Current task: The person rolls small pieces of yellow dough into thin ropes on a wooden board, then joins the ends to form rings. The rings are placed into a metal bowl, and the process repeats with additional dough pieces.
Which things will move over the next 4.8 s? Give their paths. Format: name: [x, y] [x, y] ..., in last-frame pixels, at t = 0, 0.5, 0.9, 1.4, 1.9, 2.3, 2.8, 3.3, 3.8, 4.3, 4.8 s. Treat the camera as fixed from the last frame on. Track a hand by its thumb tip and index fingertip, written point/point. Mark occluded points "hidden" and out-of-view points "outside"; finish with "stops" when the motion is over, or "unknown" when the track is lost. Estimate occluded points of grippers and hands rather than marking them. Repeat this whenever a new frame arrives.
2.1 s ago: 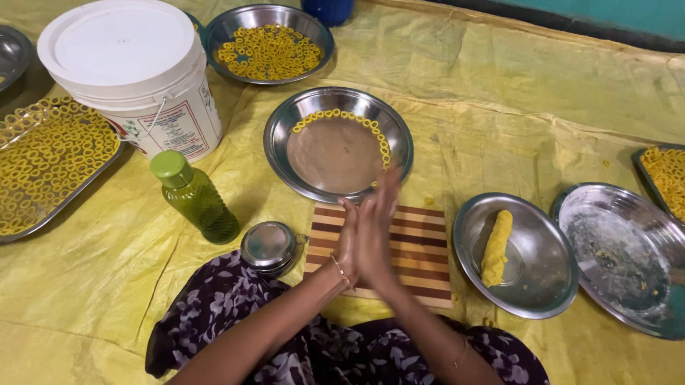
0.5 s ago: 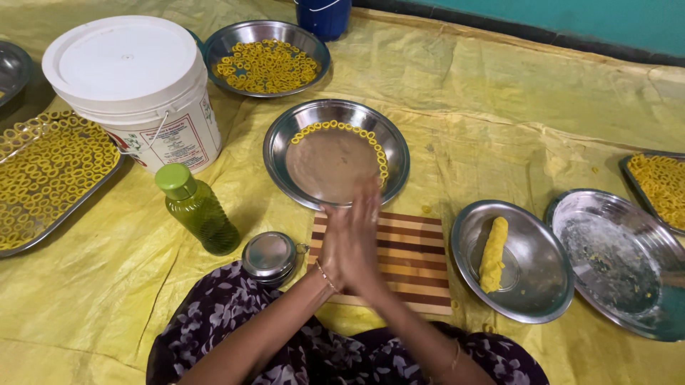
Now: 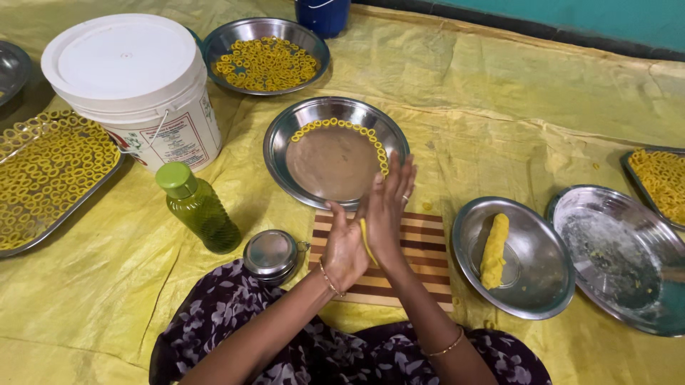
yellow dough rope / ring: [367, 242] [347, 228] [349, 230] [347, 230] [345, 230] [358, 237] [361, 225] [376, 231] [398, 237] [401, 241] [399, 242]
left hand: [329, 205]/[373, 202] [330, 205]/[369, 197] [329, 207]/[364, 200] [344, 214]/[363, 200] [334, 209]/[362, 205] [326, 202]/[373, 201] [311, 197]/[369, 184] [338, 206]/[380, 203] [371, 241]/[380, 245] [374, 251]/[376, 250] [371, 244]/[375, 248]
right hand: [367, 188]/[383, 159] [360, 194]/[372, 167] [357, 194]/[370, 166] [345, 206]/[354, 173] [351, 200]/[362, 171] [360, 192]/[374, 165] [372, 248]/[378, 225] [391, 243]/[388, 239] [408, 243]/[406, 231] stops

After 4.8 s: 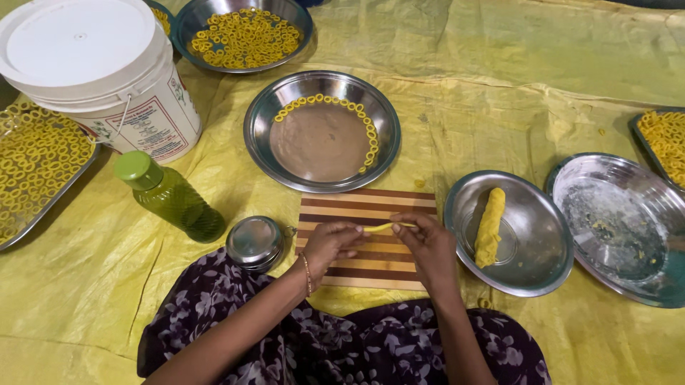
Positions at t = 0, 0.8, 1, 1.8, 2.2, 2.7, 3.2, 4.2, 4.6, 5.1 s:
yellow dough rope / ring: [387, 226] [368, 233] [371, 243] [358, 241] [360, 241] [360, 246] [366, 247] hidden hidden [371, 236]
left hand: [359, 228]/[364, 232] [350, 230]/[357, 223] [350, 241]/[344, 223] [349, 241]/[348, 232] [352, 241]/[352, 232] [354, 243]/[354, 231] [360, 241]/[361, 231] stops
right hand: [394, 229]/[394, 220] [388, 245]/[386, 237] [392, 249]/[390, 246] [360, 229]/[374, 203] [362, 217]/[375, 191] [352, 214]/[364, 184] [354, 214]/[367, 185] [346, 238]/[362, 204] [358, 229]/[376, 203] [370, 199]/[389, 179]

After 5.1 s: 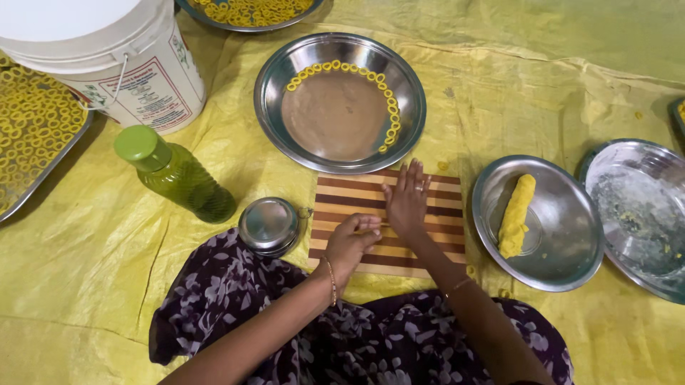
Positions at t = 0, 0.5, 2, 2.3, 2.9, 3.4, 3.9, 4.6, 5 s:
left hand: [378, 233]/[379, 221] [375, 234]/[377, 222] [375, 234]/[376, 223] [373, 233]/[377, 222] [370, 233]/[372, 222] [359, 230]/[360, 220] [354, 229]/[355, 220] [361, 226]/[370, 235] [365, 238]/[369, 238]
right hand: [384, 184]/[406, 163] [374, 206]/[392, 176] [395, 192]/[413, 171] [380, 199]/[396, 177] [410, 181]/[417, 173] [390, 232]/[383, 225] [392, 228]/[392, 228] [395, 229]/[386, 223] [402, 228]/[396, 220]

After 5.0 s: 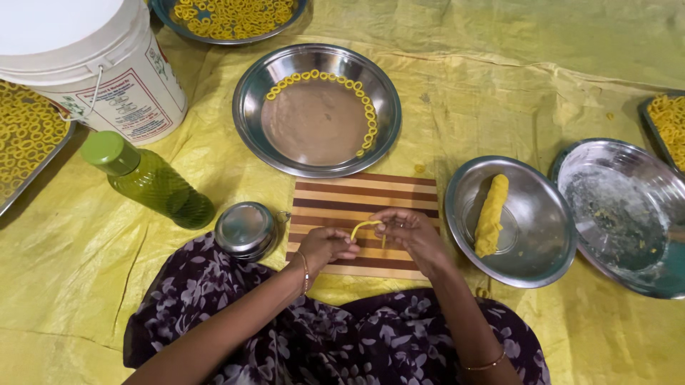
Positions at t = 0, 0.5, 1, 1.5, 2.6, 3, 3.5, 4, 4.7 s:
yellow dough rope / ring: [366, 224] [353, 230] [357, 227] [360, 229] [367, 231] [365, 228] [358, 220] [355, 236] [353, 150]
short yellow dough strand / ring: hidden hidden hidden [381, 245] [476, 212] [475, 222] stops
left hand: [347, 238]/[351, 239] [347, 228]/[350, 227] [353, 229]/[352, 227] [353, 233]/[356, 226] [360, 231]/[365, 232] [361, 233]/[363, 233] [358, 229]/[360, 225] [347, 239]/[348, 235] [353, 289]/[353, 284]
right hand: [381, 227]/[375, 219] [366, 236]/[367, 220] [366, 233]/[369, 220] [371, 230]/[370, 220] [489, 218]/[484, 207] [485, 211]/[477, 203] [399, 226]/[388, 218] [361, 250]/[353, 229] [359, 152]/[351, 148]

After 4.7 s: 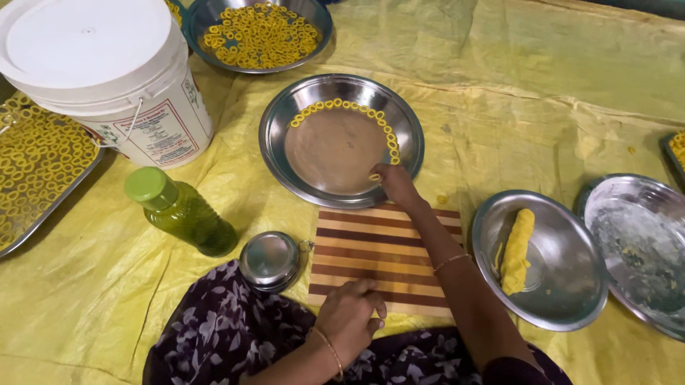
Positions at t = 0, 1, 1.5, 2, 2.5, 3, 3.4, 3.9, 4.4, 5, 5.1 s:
yellow dough rope / ring: [375, 178] [380, 190] stops
short yellow dough strand / ring: [499, 255] [499, 255] [499, 255] hidden hidden hidden [467, 253] [385, 280] [386, 275] stops
left hand: [379, 324]/[379, 318] [374, 314]/[376, 310] [388, 321]/[387, 316] [385, 323]/[383, 319] [389, 320]/[386, 316] [387, 318]/[386, 312] [387, 299]/[390, 289] [367, 282]/[370, 273] [371, 284]/[370, 279] [369, 275]/[367, 277] [370, 274]/[371, 277]
right hand: [381, 180]/[373, 175] [491, 254]/[485, 248] [502, 259]/[502, 253] [495, 251]/[502, 248] [484, 252]/[502, 242] [492, 251]/[504, 245] [475, 250]/[472, 247] [399, 274]/[388, 270] [399, 286]/[390, 267] [403, 274]/[398, 267] [404, 273]/[399, 266]

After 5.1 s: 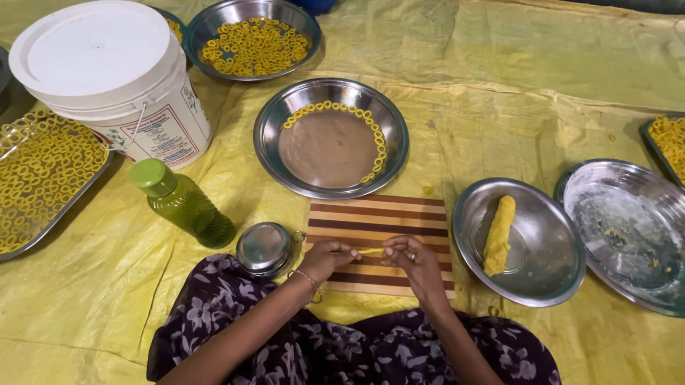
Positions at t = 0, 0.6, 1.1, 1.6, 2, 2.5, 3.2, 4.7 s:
left hand: [357, 252]/[358, 256] [357, 252]/[360, 246] [364, 254]/[366, 245] [363, 253]/[370, 246] [362, 250]/[365, 247] [368, 248]/[375, 249] [368, 250]/[373, 248] [361, 260]/[361, 257]
right hand: [389, 251]/[385, 245] [374, 259]/[371, 252] [376, 256]/[378, 250] [379, 252]/[380, 246] [382, 249]/[380, 242] [381, 248]/[373, 240] [386, 245]/[378, 237] [372, 263]/[366, 248]

